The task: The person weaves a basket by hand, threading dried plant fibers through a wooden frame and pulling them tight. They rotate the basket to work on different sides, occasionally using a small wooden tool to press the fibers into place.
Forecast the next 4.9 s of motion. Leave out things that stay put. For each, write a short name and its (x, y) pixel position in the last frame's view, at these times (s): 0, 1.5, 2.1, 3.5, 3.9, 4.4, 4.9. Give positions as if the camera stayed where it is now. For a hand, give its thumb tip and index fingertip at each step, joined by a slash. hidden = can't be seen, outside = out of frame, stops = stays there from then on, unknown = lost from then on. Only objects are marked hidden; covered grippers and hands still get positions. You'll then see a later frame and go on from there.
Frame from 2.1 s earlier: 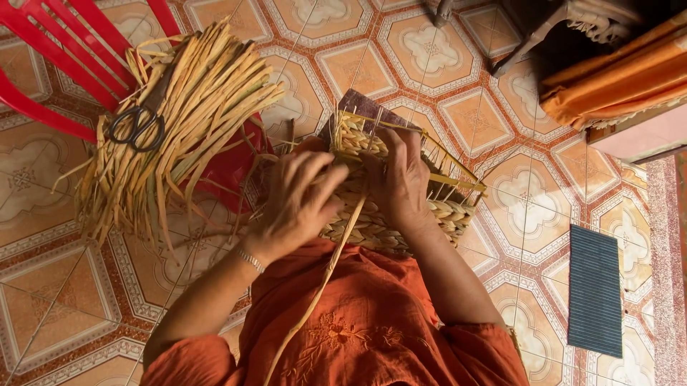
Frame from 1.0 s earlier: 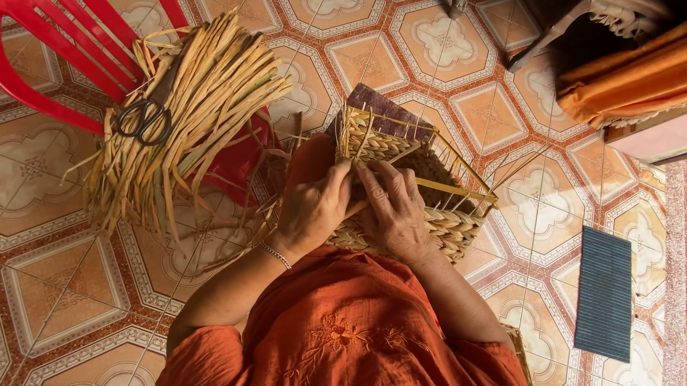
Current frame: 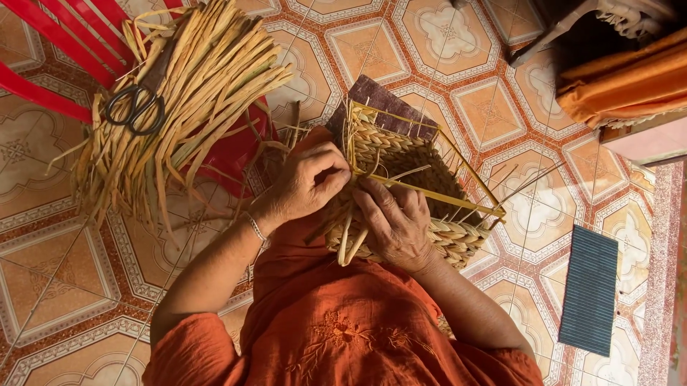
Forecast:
partly woven rectangular basket: (408, 193) (411, 190) (414, 193) (402, 214) (396, 211) (394, 213) (389, 206)
dried plant fiber strand: (349, 241) (358, 200) (395, 177) (506, 208) (485, 198) hidden hidden
left hand: (346, 171)/(342, 174) (362, 159)/(356, 156) (341, 92)/(342, 51) (414, 204)/(420, 198) (396, 193)/(405, 188) (433, 182)/(417, 189) (465, 158)/(457, 163)
right hand: (354, 207)/(357, 188) (374, 219)/(381, 203) (397, 191)/(411, 190) (523, 176)/(501, 195) (511, 168)/(507, 190) (494, 175)/(481, 204) (484, 173)/(481, 204)

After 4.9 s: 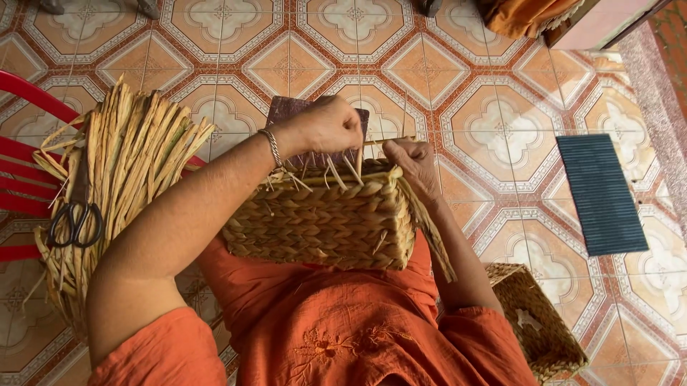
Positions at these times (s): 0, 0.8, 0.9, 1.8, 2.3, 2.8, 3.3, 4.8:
partly woven rectangular basket: (322, 212) (313, 202) (307, 200) (297, 187) (299, 192) stops
dried plant fiber strand: hidden (321, 207) (321, 207) (321, 207) (400, 148) (398, 200) (426, 228) (390, 217)
left hand: (359, 140)/(353, 148) (169, 177)/(162, 157) (195, 194)/(212, 182) (230, 169)/(195, 148) (387, 158)/(390, 145) (366, 149)/(365, 139) (381, 166)/(382, 166) (346, 139)/(352, 140)
right hand: (386, 144)/(402, 170) (389, 120)/(399, 144) (394, 116)/(400, 136) (400, 159)/(406, 142) (408, 138)/(402, 136) (392, 144)/(384, 136) (377, 149)/(377, 147) (386, 165)/(369, 147)

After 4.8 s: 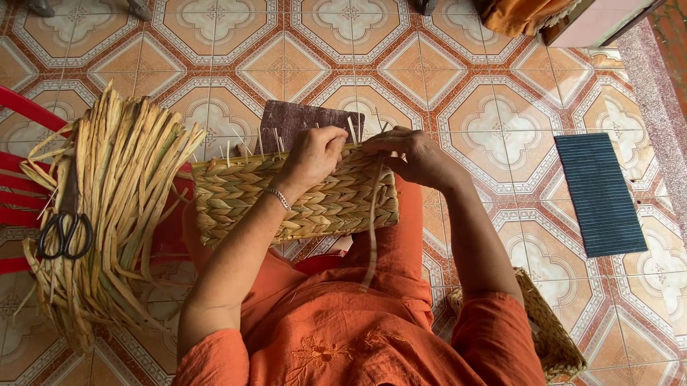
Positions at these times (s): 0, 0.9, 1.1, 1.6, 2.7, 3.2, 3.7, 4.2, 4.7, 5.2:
partly woven rectangular basket: (295, 195) (295, 192) (297, 191) (290, 194) (312, 199) (308, 190) (301, 193) (309, 186) stops
dried plant fiber strand: (372, 220) (354, 156) (348, 159) (298, 148) (292, 174) (290, 160) hidden hidden hidden hidden
dried plant fiber strand: hidden hidden hidden hidden hidden (165, 193) (229, 126) (285, 155) (296, 156) (289, 165)
left hand: (340, 138)/(346, 139) (334, 151)/(328, 135) (334, 148)/(335, 138) (335, 183)/(335, 178) (224, 147)/(229, 144) (177, 190)/(177, 191) (212, 135)/(215, 138) (342, 168)/(337, 146) (325, 160)/(320, 159) (366, 149)/(361, 150)
right hand: (379, 164)/(362, 146) (367, 145)/(365, 146) (365, 140)/(366, 144) (351, 136)/(353, 135) (374, 136)/(374, 138) (373, 136)/(376, 140) (376, 140)/(373, 138) (376, 148)/(380, 147) (378, 155)/(383, 151) (381, 160)/(385, 155)

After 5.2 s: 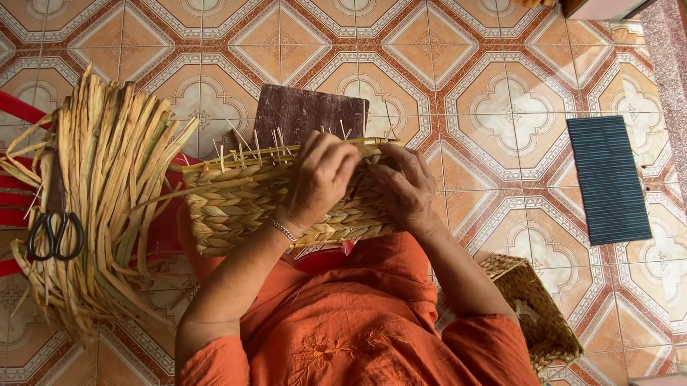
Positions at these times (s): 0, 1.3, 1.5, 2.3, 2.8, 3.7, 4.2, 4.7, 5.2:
partly woven rectangular basket: (295, 198) (299, 202) (300, 201) (297, 199) (297, 201) (304, 193) (299, 195) (280, 197) (280, 197)
dried plant fiber strand: (274, 175) (251, 186) (252, 187) (245, 195) (323, 194) (329, 198) (324, 191) (312, 193) (297, 195)
dried plant fiber strand: hidden hidden hidden hidden hidden (123, 191) (83, 146) (166, 95) (217, 123)
left hand: (355, 155)/(351, 156) (350, 143)/(338, 152) (348, 152)/(346, 157) (328, 155)/(331, 148) (331, 155)/(328, 152) (126, 185)/(126, 185) (78, 128)/(74, 134) (148, 76)/(131, 60) (151, 124)/(138, 128)
right hand: (371, 169)/(375, 164) (359, 160)/(358, 156) (364, 148)/(365, 147) (352, 151)/(353, 153) (342, 142)/(342, 142) (357, 139)/(352, 134) (351, 141)/(348, 136) (236, 166)/(229, 136) (307, 129)/(302, 122)

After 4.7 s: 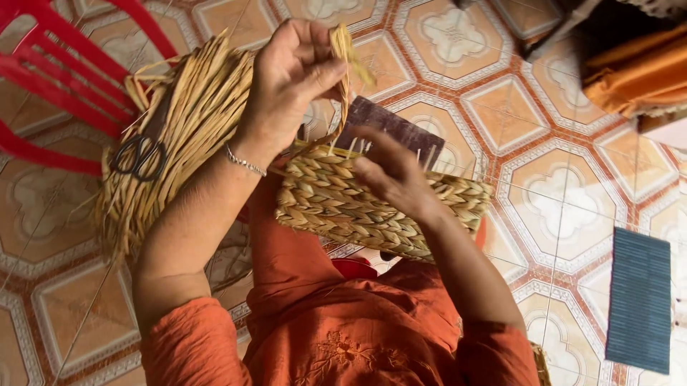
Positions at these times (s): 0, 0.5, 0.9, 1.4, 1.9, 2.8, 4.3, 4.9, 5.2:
dried plant fiber strand: (343, 80) (359, 117) (391, 149) (351, 127) (341, 164) (336, 166) (361, 169) (353, 195) (346, 175)
left hand: (341, 60)/(333, 42) (309, 98)/(297, 97) (394, 153)/(393, 154) (272, 84)/(285, 76) (439, 180)/(441, 174) (385, 181)/(370, 182) (391, 170)/(389, 156) (397, 210)/(390, 194) (381, 182)/(374, 181)
right hand: (355, 160)/(352, 130) (429, 152)/(427, 143) (423, 160)/(433, 146) (453, 163)/(451, 159) (450, 190)/(456, 192) (438, 171)/(435, 166) (418, 185)/(430, 182) (423, 168)/(419, 163) (419, 189)/(417, 177)

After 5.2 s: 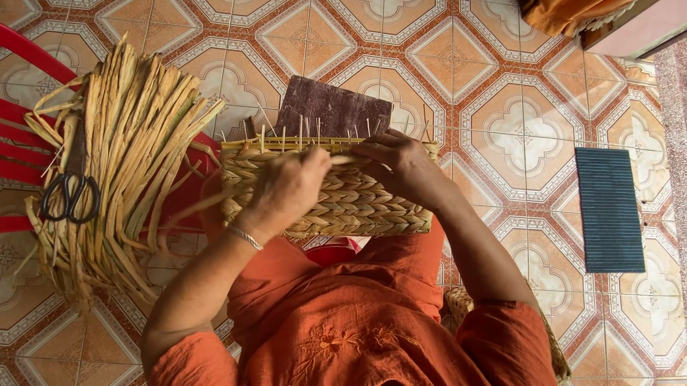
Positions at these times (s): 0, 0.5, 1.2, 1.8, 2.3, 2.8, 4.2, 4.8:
dried plant fiber strand: (284, 172) (279, 136) (286, 189) (295, 193) (299, 201) (227, 138) (340, 203) (349, 205)
left hand: (324, 168)/(318, 169) (345, 147)/(345, 123) (310, 157)/(305, 130) (261, 162)/(259, 144) (292, 206)/(286, 194) (126, 111)/(133, 112) (299, 100)/(300, 100) (339, 170)/(351, 170)
right hand: (358, 166)/(353, 155) (361, 149)/(363, 147) (351, 152)/(353, 151) (355, 141)/(356, 124) (345, 144)/(342, 147) (350, 155)/(336, 150) (346, 190)/(346, 166) (345, 192)/(348, 172)

